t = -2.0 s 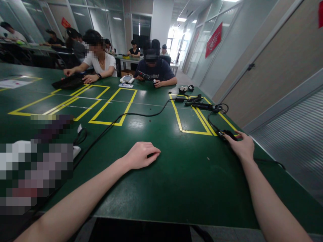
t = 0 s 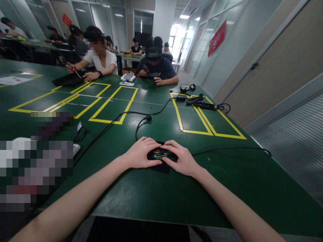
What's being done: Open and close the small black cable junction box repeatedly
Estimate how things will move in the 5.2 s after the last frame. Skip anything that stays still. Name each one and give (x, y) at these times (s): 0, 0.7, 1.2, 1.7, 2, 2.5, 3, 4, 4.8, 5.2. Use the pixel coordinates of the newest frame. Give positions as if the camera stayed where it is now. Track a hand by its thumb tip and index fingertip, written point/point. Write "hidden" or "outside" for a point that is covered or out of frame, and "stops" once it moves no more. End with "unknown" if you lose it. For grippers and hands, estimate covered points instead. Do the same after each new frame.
left hand: (161, 163)/(163, 149) (156, 149)/(159, 147) (155, 149)/(151, 150) (157, 170)/(154, 155) (155, 160)/(153, 152) (148, 149)/(148, 151) (150, 149)/(150, 150) (153, 150)/(153, 149) (152, 150)/(159, 145) (152, 151)/(158, 145)
right hand: (163, 158)/(159, 149) (165, 152)/(161, 144) (171, 150)/(170, 153) (169, 157)/(170, 160) (168, 154)/(167, 155) (170, 148)/(169, 152) (170, 152)/(170, 155) (165, 148)/(164, 141) (162, 149)/(161, 151) (166, 149)/(167, 149)

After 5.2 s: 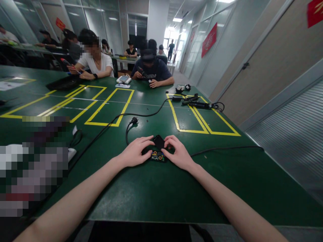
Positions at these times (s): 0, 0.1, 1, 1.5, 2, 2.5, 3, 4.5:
small black junction box with circuit board and cable: (158, 157) (158, 157) (158, 156) (160, 156) (159, 155) (160, 156) (160, 153) (220, 127)
black plastic junction box lid: (158, 142) (158, 142) (159, 153) (159, 155) (159, 153) (159, 154) (160, 152) (220, 126)
left hand: (150, 152)/(156, 146) (150, 152)/(155, 145) (152, 160)/(157, 155) (152, 161)/(158, 155) (151, 160)/(157, 152) (157, 159)/(158, 154) (158, 157)/(161, 147) (155, 156)/(157, 155)
right hand: (163, 149)/(165, 149) (164, 149)/(164, 148) (161, 160)/(160, 154) (163, 161)/(162, 156) (162, 160)/(158, 153) (159, 160)/(158, 155) (161, 157)/(159, 153) (217, 126)/(226, 129)

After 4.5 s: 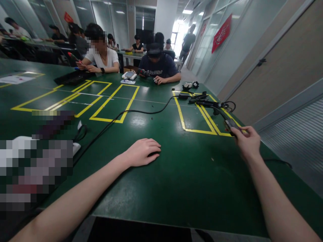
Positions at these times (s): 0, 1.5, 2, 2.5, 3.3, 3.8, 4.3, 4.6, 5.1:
small black junction box with circuit board and cable: (231, 128) (231, 135) (234, 133) (224, 134) (162, 166) (162, 163) (163, 159) (162, 156) (161, 154)
black plastic junction box lid: (231, 126) hidden hidden hidden hidden (163, 149) (162, 148) (162, 144) (162, 143)
left hand: (159, 155)/(161, 154) (158, 155)/(160, 153) (158, 155)/(160, 153) (158, 155)/(160, 153) (168, 178)/(160, 163) (163, 169)/(160, 157) (164, 166)/(156, 156) (159, 154)/(157, 151) (157, 150)/(155, 149)
right hand: (227, 127)/(237, 130) (234, 134)/(238, 134) (229, 131)/(238, 128) (216, 134)/(220, 132) (162, 172)/(159, 165) (162, 167)/(157, 159) (166, 166)/(161, 157) (165, 160)/(160, 152) (168, 153)/(164, 148)

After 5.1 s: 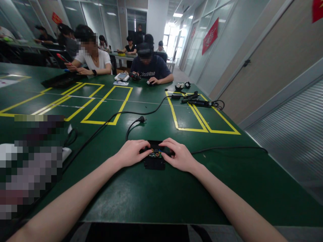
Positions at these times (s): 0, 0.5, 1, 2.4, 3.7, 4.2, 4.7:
left hand: (151, 150)/(149, 150) (151, 150)/(149, 150) (144, 150)/(144, 153) (146, 151)/(144, 154) (149, 147)/(149, 149) (150, 148)/(148, 151) (147, 147)/(144, 149)
right hand: (162, 153)/(158, 148) (163, 154)/(159, 150) (166, 150)/(168, 154) (165, 153)/(170, 159) (164, 153)/(167, 158) (162, 150)/(160, 144) (162, 150)/(161, 142)

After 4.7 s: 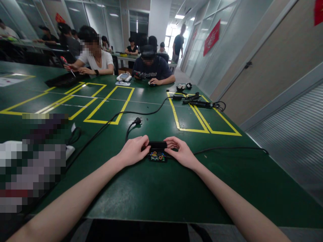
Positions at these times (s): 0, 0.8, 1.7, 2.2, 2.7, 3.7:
black plastic junction box lid: (157, 145) (158, 153) (160, 153) (160, 154) (161, 153) (163, 155)
left hand: (148, 147)/(146, 148) (145, 143)/(148, 143) (156, 158)/(157, 152) (157, 159)/(159, 152) stops
right hand: (164, 150)/(163, 142) (166, 158)/(165, 153) (160, 160)/(160, 155) (159, 159)/(158, 155) (161, 158)/(159, 152) (160, 162)/(164, 156)

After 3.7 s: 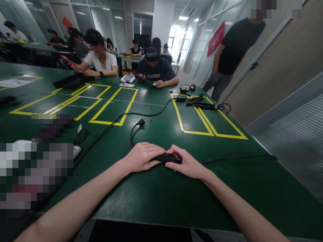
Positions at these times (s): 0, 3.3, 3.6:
small black junction box with circuit board and cable: (167, 159) (227, 135) (225, 135)
left hand: (163, 160)/(165, 153) (161, 171)/(164, 151) (161, 170)/(163, 151)
right hand: (164, 164)/(168, 159) (224, 136)/(226, 135) (222, 137)/(224, 134)

